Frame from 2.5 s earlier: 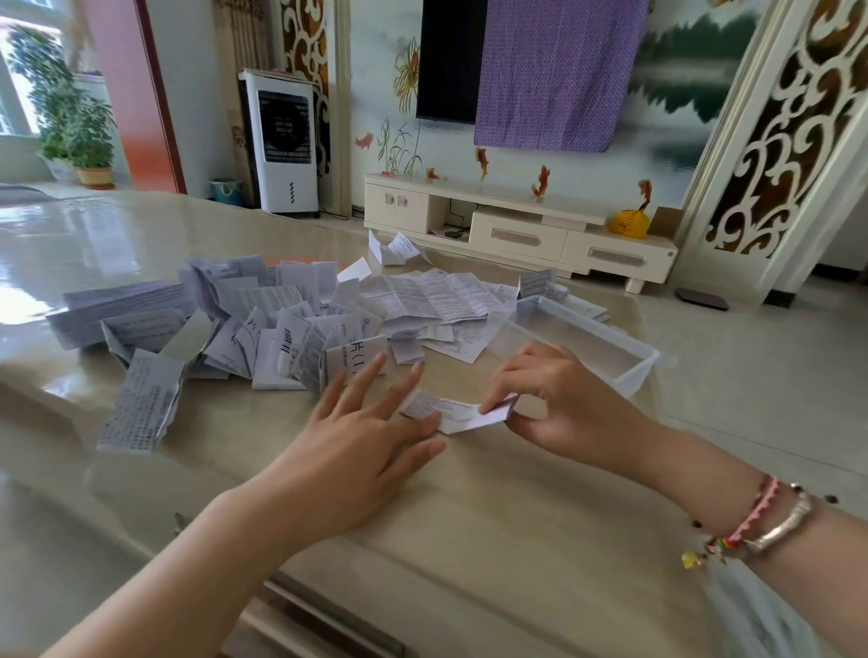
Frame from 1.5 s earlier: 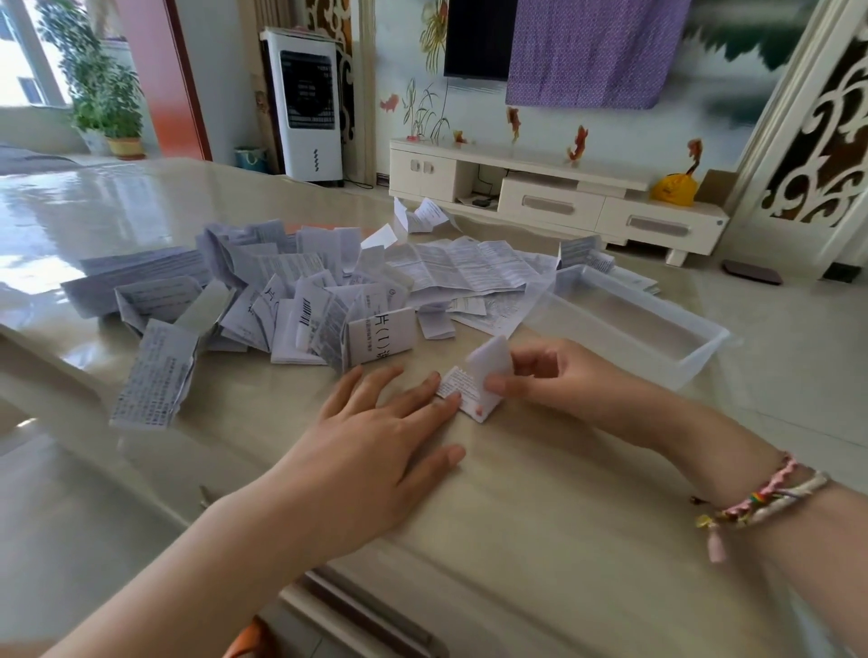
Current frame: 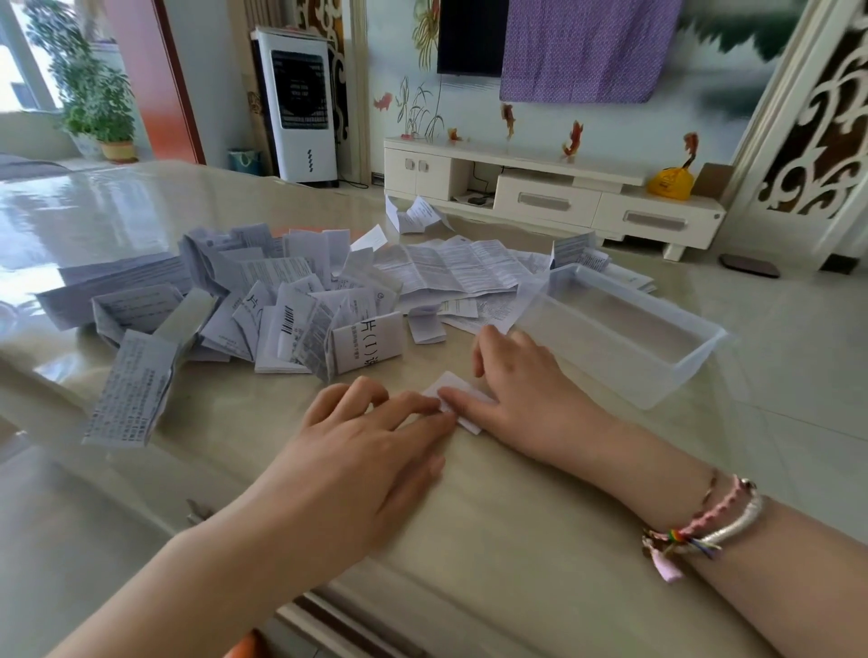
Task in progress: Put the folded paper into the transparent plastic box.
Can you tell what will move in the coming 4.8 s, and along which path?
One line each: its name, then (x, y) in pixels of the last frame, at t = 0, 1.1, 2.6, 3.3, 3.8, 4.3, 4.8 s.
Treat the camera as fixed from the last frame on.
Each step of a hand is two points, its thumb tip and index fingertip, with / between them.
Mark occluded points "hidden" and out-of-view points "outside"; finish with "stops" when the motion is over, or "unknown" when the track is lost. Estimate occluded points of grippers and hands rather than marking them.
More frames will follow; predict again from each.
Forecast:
small folded leaflet with red mark: (458, 399) (555, 252) (652, 280) stops
densely printed paper leaflet: (461, 267) (461, 267) (411, 267) (477, 352) (486, 395) (483, 401) (466, 404)
left hand: (438, 454)/(452, 420) (449, 315)/(465, 299) (427, 331)/(454, 317) (435, 387)/(459, 371) (427, 430)/(466, 382) (447, 368)/(419, 410) (435, 379)/(429, 348)
right hand: (438, 381)/(477, 365) (554, 274)/(557, 237) (458, 239)/(453, 246) (563, 396)/(538, 370) (551, 459)/(523, 417) (523, 357)/(542, 400) (514, 353)/(543, 372)

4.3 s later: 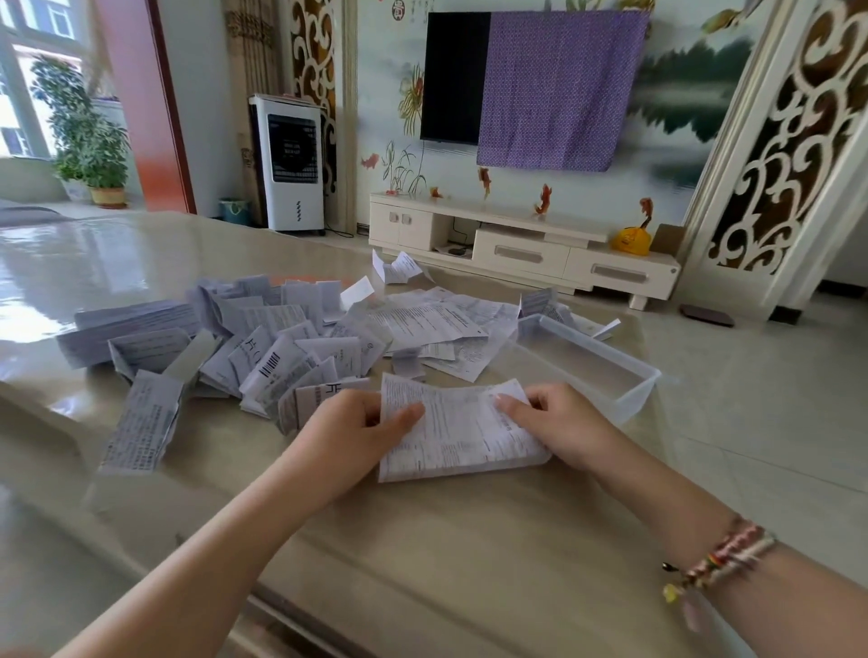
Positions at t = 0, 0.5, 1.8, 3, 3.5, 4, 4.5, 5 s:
densely printed paper leaflet: (457, 430) (446, 438) (455, 435) (460, 435) (449, 436) (441, 418) stops
left hand: (428, 403)/(403, 441) (417, 414)/(411, 387) (456, 436)/(445, 405) (429, 436)/(439, 400) (429, 448)/(436, 400) (446, 473)/(458, 416) (435, 406)/(404, 429) (418, 386)/(402, 386)
right hand: (493, 394)/(510, 433) (486, 391)/(510, 408) (491, 430)/(482, 375) (538, 443)/(510, 421) (452, 472)/(442, 420) (462, 448)/(453, 444) (459, 390)/(480, 411) (447, 388)/(467, 398)

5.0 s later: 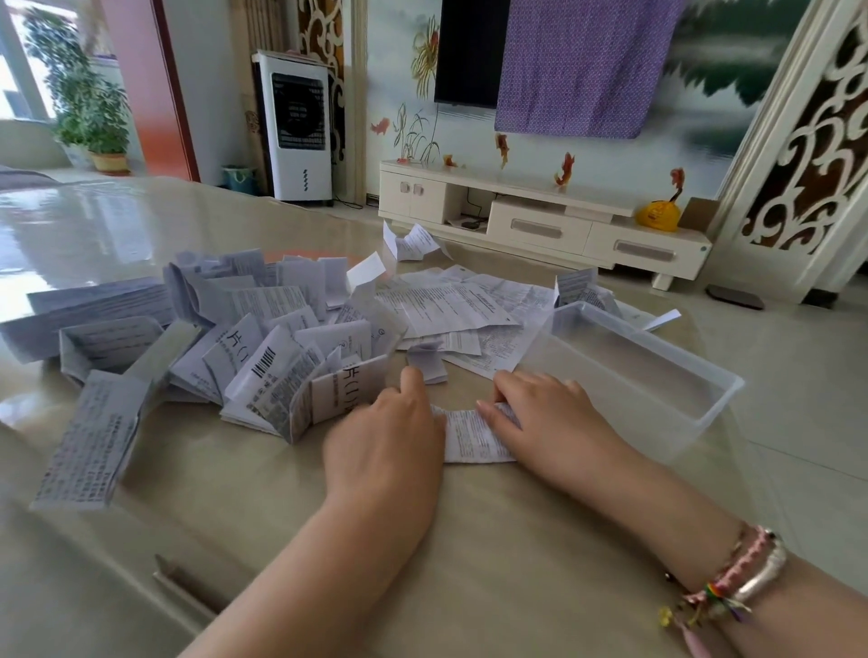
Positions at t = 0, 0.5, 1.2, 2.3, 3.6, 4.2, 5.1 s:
densely printed paper leaflet: (469, 436) (461, 434) (473, 435) (478, 447) (567, 293) (634, 301) (657, 303)
white leaflet with blank back: (452, 308) (452, 308) (452, 308) (452, 308) (452, 308) (452, 308) (394, 320)
left hand: (440, 394)/(420, 394) (438, 403)/(441, 377) (399, 433)/(430, 416) (444, 438)/(454, 377) (450, 369)/(480, 352) (454, 360)/(483, 342) (397, 369)/(419, 357)
right hand: (474, 393)/(498, 406) (473, 408)/(493, 378) (507, 461)/(488, 419) (474, 431)/(480, 391) (621, 302)/(605, 286) (640, 305)/(626, 275) (413, 335)/(409, 310)

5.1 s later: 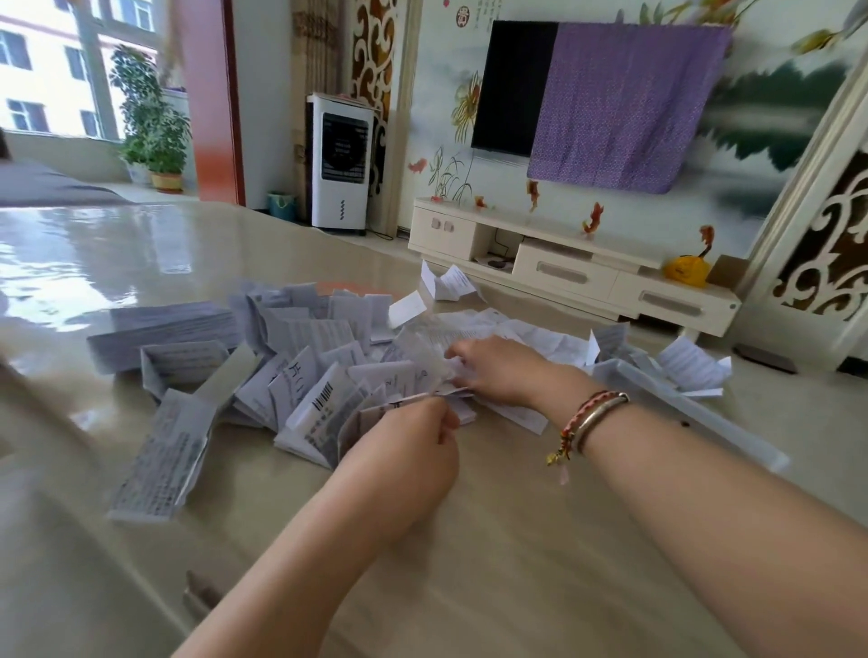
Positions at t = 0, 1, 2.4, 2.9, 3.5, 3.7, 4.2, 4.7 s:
white leaflet with blank back: (437, 362) (561, 547) (526, 507) (526, 505) (547, 514) (548, 514) (527, 514) (521, 482)
left hand: (442, 413)/(463, 403) (487, 512)/(518, 421) (479, 470)/(479, 460) (487, 477)/(482, 466) (532, 504)/(488, 471) (532, 514)/(491, 473) (478, 501)/(497, 439) (491, 444)/(461, 484)
right hand: (451, 378)/(448, 352) (619, 561)/(601, 553) (559, 451)/(596, 484) (552, 452)/(580, 427) (609, 528)/(628, 509) (618, 532)/(628, 509) (566, 536)/(539, 496) (529, 448)/(538, 468)

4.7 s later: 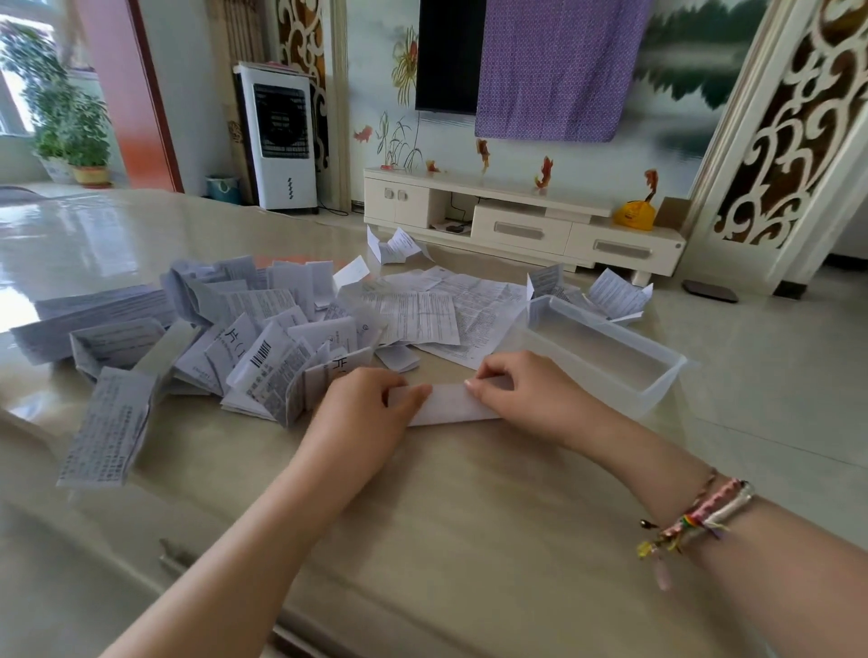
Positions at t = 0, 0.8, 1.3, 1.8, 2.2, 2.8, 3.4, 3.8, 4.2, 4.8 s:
white leaflet with blank back: (449, 403) (444, 404) (458, 401) (463, 405) (457, 404) (455, 394) (473, 416) (468, 421) stops
left hand: (426, 378)/(401, 416) (421, 380)/(409, 368) (443, 394)/(427, 389) (389, 411)/(435, 373) (414, 400)/(430, 392) (413, 439)/(432, 430) (428, 458)/(483, 441) (424, 459)/(471, 425) (434, 449)/(447, 432) (452, 432)/(444, 441)
right hand: (464, 379)/(473, 395) (460, 375)/(473, 376) (465, 397)/(483, 369) (530, 414)/(512, 384) (485, 419)/(459, 386) (526, 384)/(501, 387) (464, 398)/(469, 402) (464, 398)/(497, 413) (456, 401)/(479, 404) (452, 400)/(479, 396)

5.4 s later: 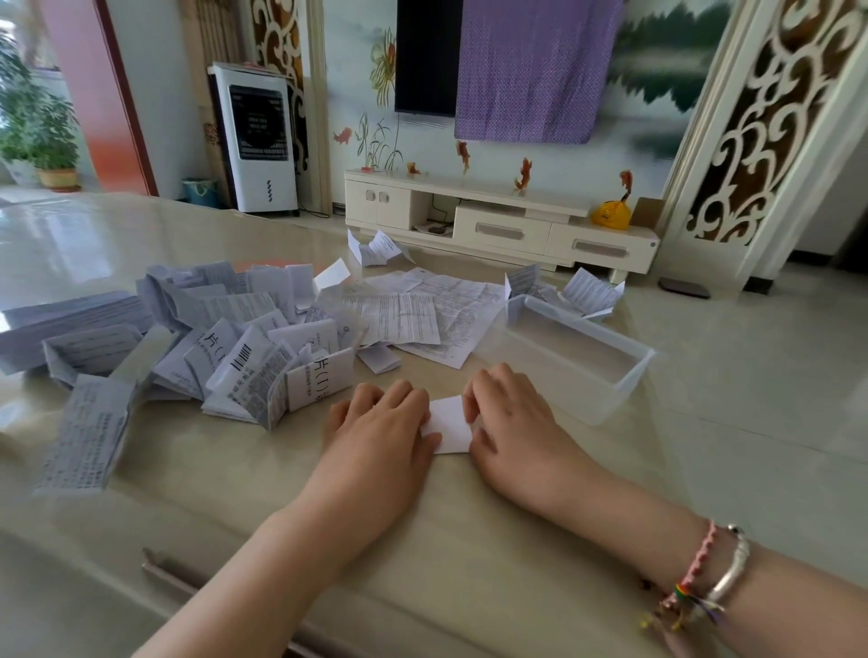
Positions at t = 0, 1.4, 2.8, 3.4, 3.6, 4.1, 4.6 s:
white leaflet with printed heading: (397, 317) (385, 319) (435, 349) (470, 380) (467, 387) (449, 429) (445, 431)
left hand: (440, 420)/(428, 416) (354, 372)/(362, 383) (411, 400)/(423, 400) (421, 422)/(410, 438) (408, 422)/(429, 413) (401, 398)/(374, 376) (395, 404)/(400, 372)
right hand: (474, 423)/(468, 410) (422, 351)/(403, 313) (482, 400)/(461, 369) (510, 388)/(518, 313) (535, 384)/(536, 372) (489, 406)/(519, 429) (483, 389)/(511, 415)

